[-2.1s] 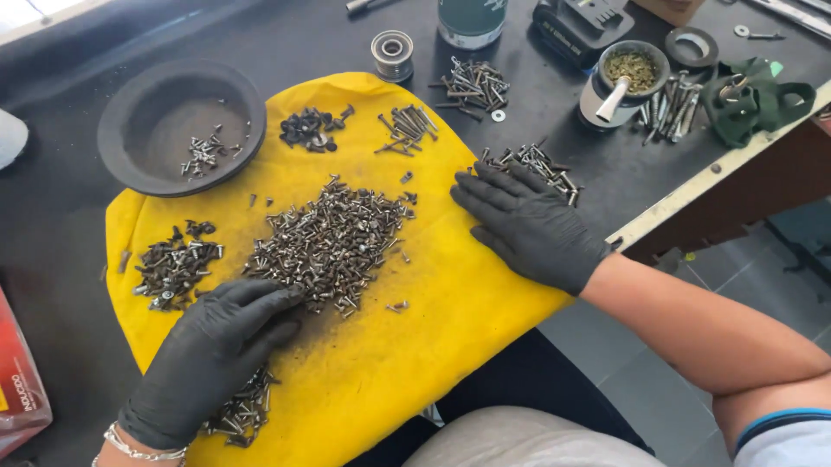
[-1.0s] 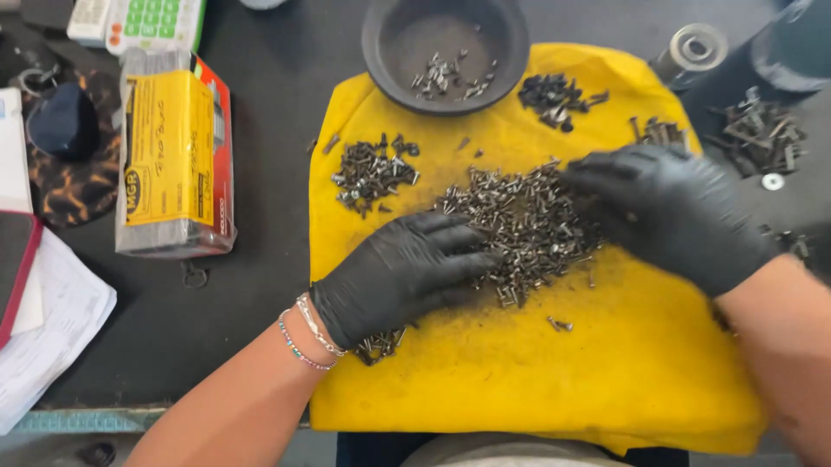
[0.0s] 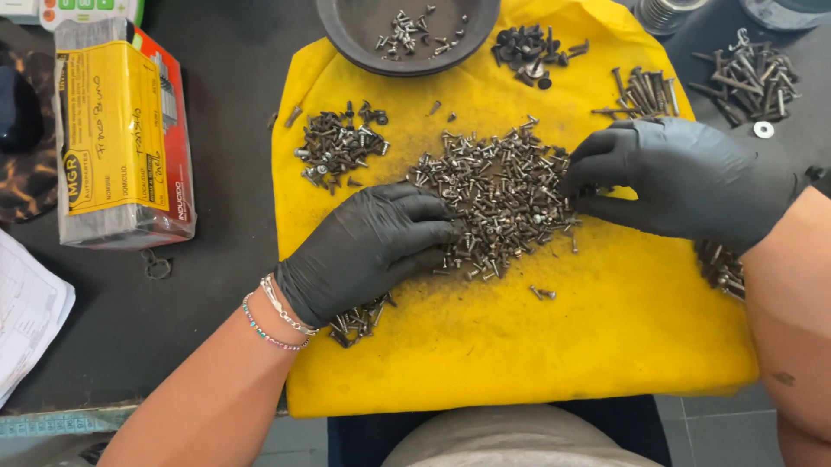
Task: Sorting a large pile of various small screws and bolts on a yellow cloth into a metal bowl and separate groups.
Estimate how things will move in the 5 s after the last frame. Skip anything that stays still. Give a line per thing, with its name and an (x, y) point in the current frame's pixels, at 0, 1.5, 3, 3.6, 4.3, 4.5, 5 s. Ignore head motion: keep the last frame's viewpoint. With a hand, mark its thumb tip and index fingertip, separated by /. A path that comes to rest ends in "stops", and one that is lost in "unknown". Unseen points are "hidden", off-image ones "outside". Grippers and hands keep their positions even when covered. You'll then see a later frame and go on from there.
left hand: (451, 254)/(454, 239) (471, 272)/(484, 220) (474, 238)/(470, 231) (468, 233)/(473, 224) (499, 260)/(501, 242) (480, 244)/(478, 232) (468, 239)/(490, 236)
right hand: (579, 209)/(570, 194) (537, 243)/(512, 219) (502, 227)/(505, 220) (502, 237)/(503, 221) (514, 218)/(513, 204) (512, 226)/(513, 208) (511, 230)/(499, 213)

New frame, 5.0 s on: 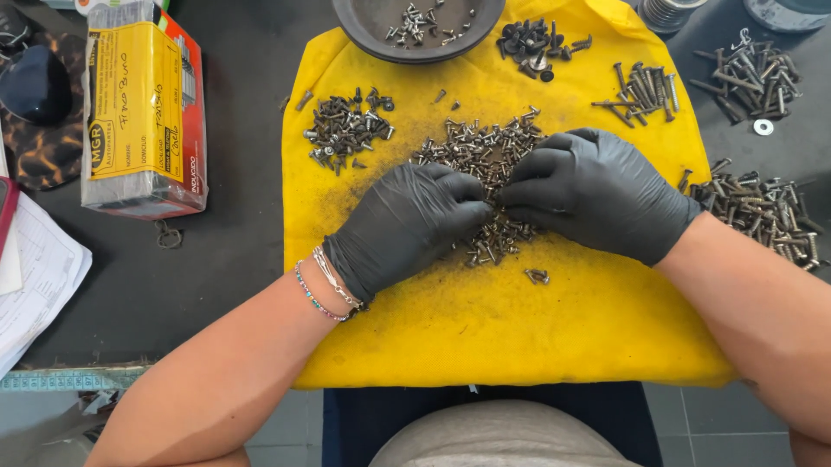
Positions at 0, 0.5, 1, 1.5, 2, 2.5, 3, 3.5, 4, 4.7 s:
small silver screw: hidden hidden hidden hidden (495, 211) (490, 223) (408, 107) hidden hidden hidden
left hand: (466, 218)/(486, 215) (463, 194)/(468, 189) (355, 103)/(365, 93) (481, 218)/(472, 202) (492, 216)/(488, 203) (506, 234)/(483, 207) (411, 114)/(414, 97) (441, 97)/(465, 86) (430, 121)/(435, 110) (406, 73)/(423, 83)
right hand: (509, 213)/(498, 197) (504, 212)/(504, 196) (507, 195)/(512, 183) (495, 224)/(497, 206) (505, 219)/(498, 199) (495, 231)/(500, 209) (513, 181)/(519, 173) (511, 197)/(513, 181) stops

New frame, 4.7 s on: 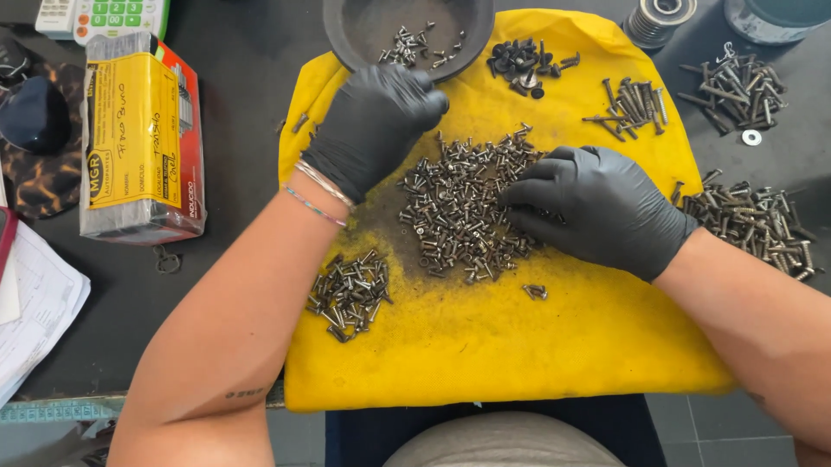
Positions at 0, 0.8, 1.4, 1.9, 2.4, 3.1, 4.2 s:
left hand: (399, 93)/(416, 103) (406, 96)/(440, 83) (392, 83)/(395, 72) (457, 153)/(463, 149) (452, 153)/(463, 153) (489, 161)/(494, 131) (501, 169)/(506, 159)
right hand: (507, 216)/(506, 197) (508, 219)/(504, 198) (520, 178)/(521, 164) (530, 187)/(520, 163) (543, 169)/(534, 151) (513, 167)/(503, 142) (544, 154)/(545, 133)

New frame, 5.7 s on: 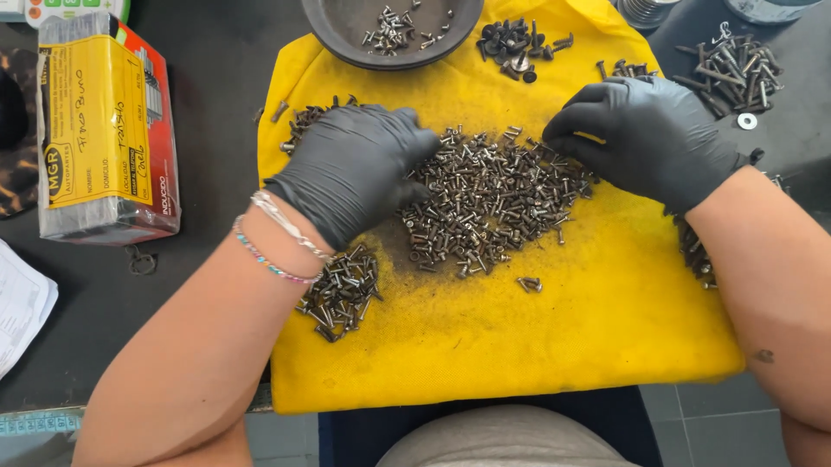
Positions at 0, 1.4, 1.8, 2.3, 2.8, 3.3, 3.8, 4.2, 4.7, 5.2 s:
left hand: (423, 194)/(414, 154) (482, 160)/(492, 159) (441, 231)/(463, 234) (484, 228)/(499, 239) (450, 262)/(438, 230) (520, 222)/(511, 209) (345, 115)/(333, 136) (358, 141)/(324, 137) (450, 222)/(466, 224) (430, 219)/(442, 219)
right hand: (550, 145)/(550, 137) (524, 188)/(520, 166) (540, 263)/(529, 249) (545, 280)/(530, 270) (533, 264)/(524, 249) (521, 217)/(533, 192) (511, 256)/(497, 229) (496, 269)/(481, 241) (523, 240)/(514, 222) (521, 234)/(505, 216)

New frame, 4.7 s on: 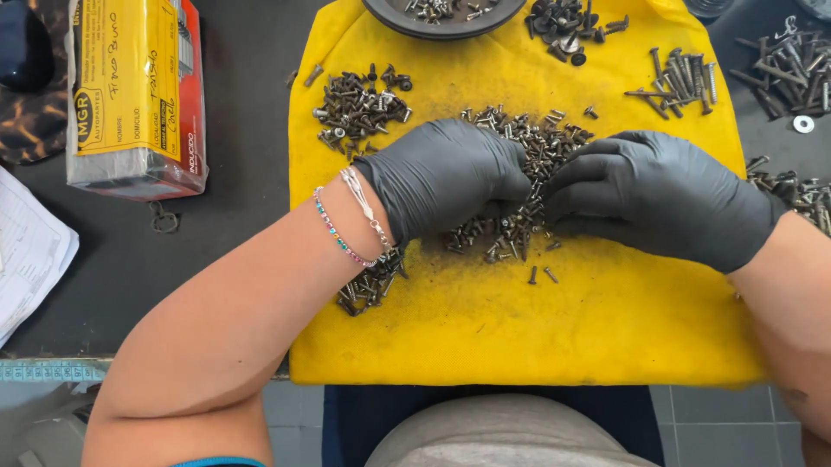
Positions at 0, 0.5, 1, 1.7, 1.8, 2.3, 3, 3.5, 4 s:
left hand: (483, 206)/(500, 209) (464, 200)/(475, 202) (488, 199)/(498, 187) (503, 178)/(511, 158) (512, 197)/(524, 165) (527, 167)/(521, 161) (514, 167)/(503, 159) (518, 169)/(508, 162) (556, 171)/(560, 154)
right hand: (558, 230)/(550, 210) (557, 224)/(542, 204) (565, 217)/(541, 191) (583, 184)/(574, 164) (584, 182)/(578, 166) (566, 191)/(555, 169) (540, 194)/(539, 179) (528, 195)/(545, 183) (560, 157)/(577, 141)

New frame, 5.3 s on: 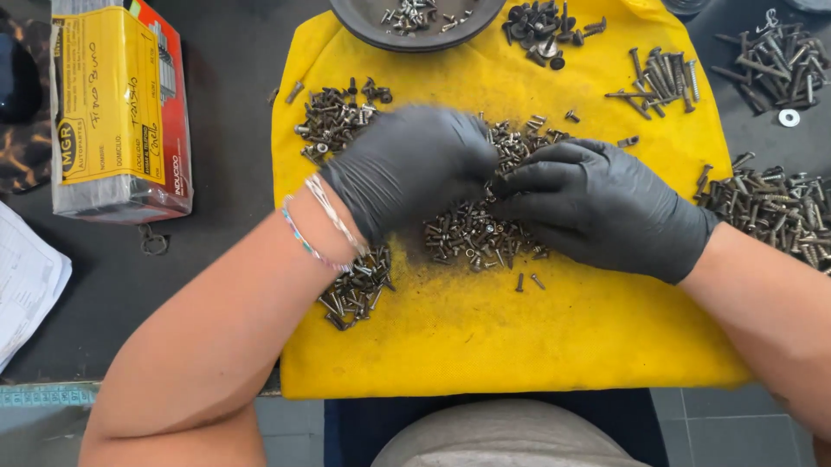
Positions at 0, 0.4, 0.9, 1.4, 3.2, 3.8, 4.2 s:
left hand: (477, 178)/(470, 176) (460, 211)/(491, 216) (487, 164)/(487, 172) (389, 15)/(376, 35) (391, 22)/(385, 31) (465, 189)/(470, 177) (457, 193)/(471, 174)
right hand: (517, 223)/(494, 209) (526, 203)/(516, 188) (520, 207)/(510, 189) (496, 234)/(488, 216) (510, 223)/(506, 212) (518, 229)/(507, 204) (522, 242)/(495, 194)

